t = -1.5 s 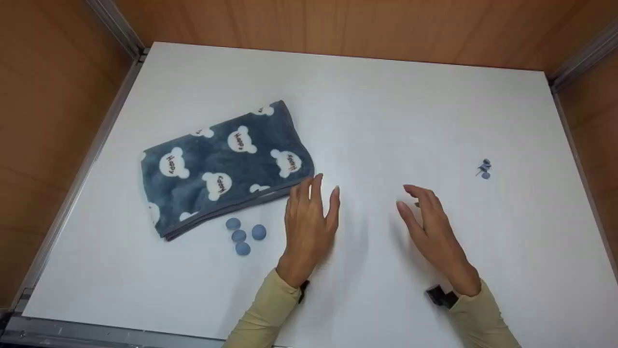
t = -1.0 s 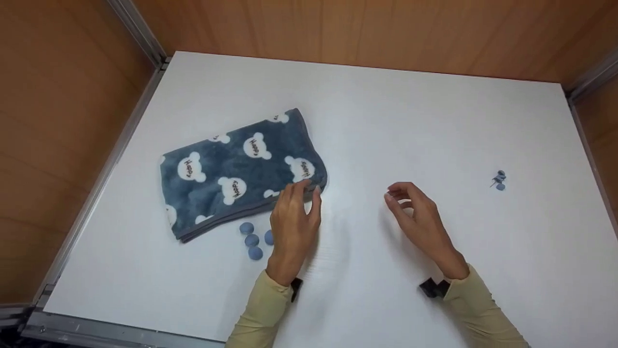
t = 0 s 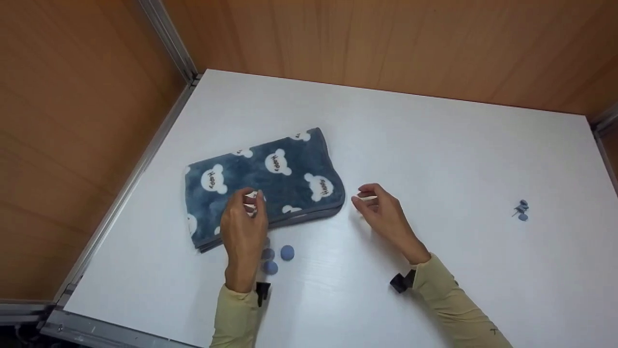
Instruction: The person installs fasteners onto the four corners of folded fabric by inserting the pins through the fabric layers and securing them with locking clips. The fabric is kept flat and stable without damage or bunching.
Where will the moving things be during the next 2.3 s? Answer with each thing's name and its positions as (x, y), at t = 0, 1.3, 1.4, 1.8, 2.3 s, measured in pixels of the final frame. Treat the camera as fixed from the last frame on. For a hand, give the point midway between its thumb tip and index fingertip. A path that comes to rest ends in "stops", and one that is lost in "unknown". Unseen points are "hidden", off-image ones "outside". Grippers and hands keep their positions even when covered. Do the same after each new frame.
left hand: (254, 193) (197, 212) (197, 211) (195, 206) (193, 200)
right hand: (351, 196) (330, 187) stops

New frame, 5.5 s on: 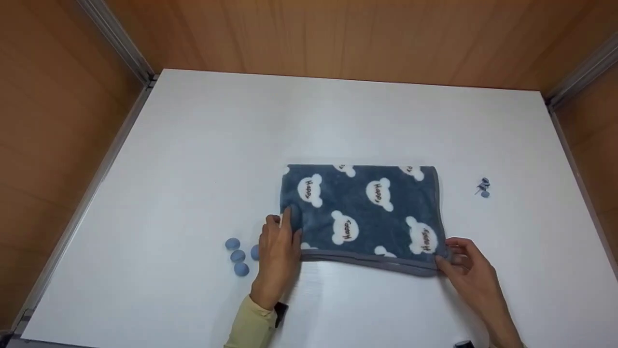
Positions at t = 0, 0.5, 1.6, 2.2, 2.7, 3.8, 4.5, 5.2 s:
left hand: (289, 220) (311, 213) (427, 238) (419, 227) stops
right hand: (437, 249) (444, 244) (436, 226) (430, 216) (476, 190) (483, 194) (475, 192) (483, 195)

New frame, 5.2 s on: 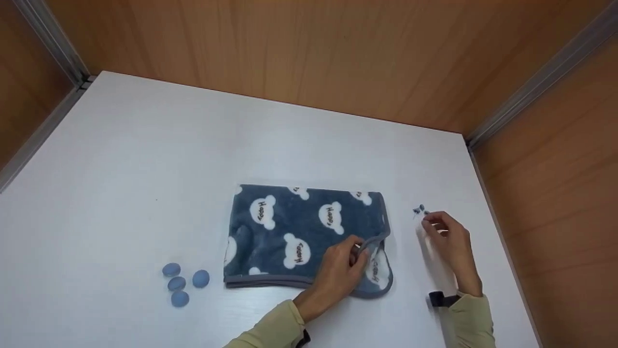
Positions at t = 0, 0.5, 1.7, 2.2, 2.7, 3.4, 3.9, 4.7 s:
blue-headed fastener pin: (425, 217) (424, 226) (393, 254) (378, 260) (370, 261) hidden hidden hidden
left hand: (365, 248) (365, 248) (361, 244) (361, 246) (362, 248) (370, 255) (364, 255) (318, 247)
right hand: (421, 221) (421, 228) (392, 259) (379, 264) (370, 262) (371, 257) (372, 258) (371, 262)

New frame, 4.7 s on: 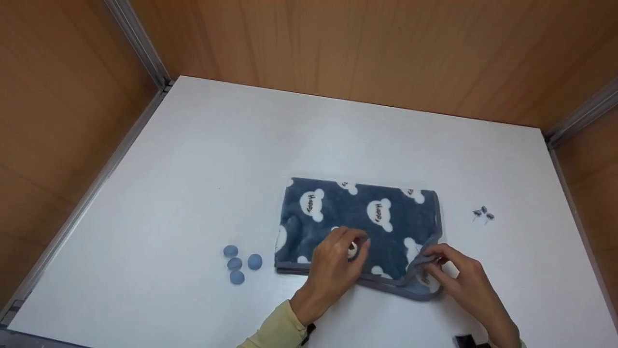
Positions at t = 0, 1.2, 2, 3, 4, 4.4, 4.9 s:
round blue locking cap: (255, 261) hidden hidden (268, 245) (320, 234) (343, 237) (368, 242)
left hand: (364, 242) (272, 239) (258, 255) (270, 241) (319, 229) (343, 232) (369, 238)

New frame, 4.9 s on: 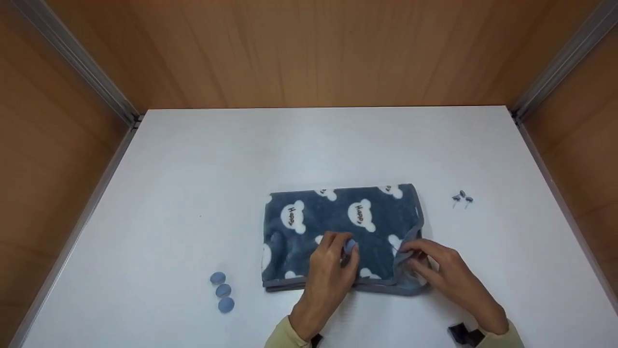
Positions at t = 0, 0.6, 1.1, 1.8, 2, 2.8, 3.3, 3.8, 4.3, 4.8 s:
round blue locking cap: (351, 246) (369, 247) (378, 247) (383, 248) (385, 250) (393, 252) (391, 245) (380, 226) hidden hidden
blue-headed fastener pin: hidden hidden hidden hidden hidden hidden hidden hidden (367, 211) (353, 200)
left hand: (350, 242) (370, 242) (379, 243) (385, 244) (385, 245) (399, 250) (384, 247) (370, 235) (357, 220) (342, 213)
right hand: (400, 257) (398, 257) (398, 258) (398, 257) (398, 258) (399, 257) (396, 250) (385, 230) (367, 210) (353, 200)

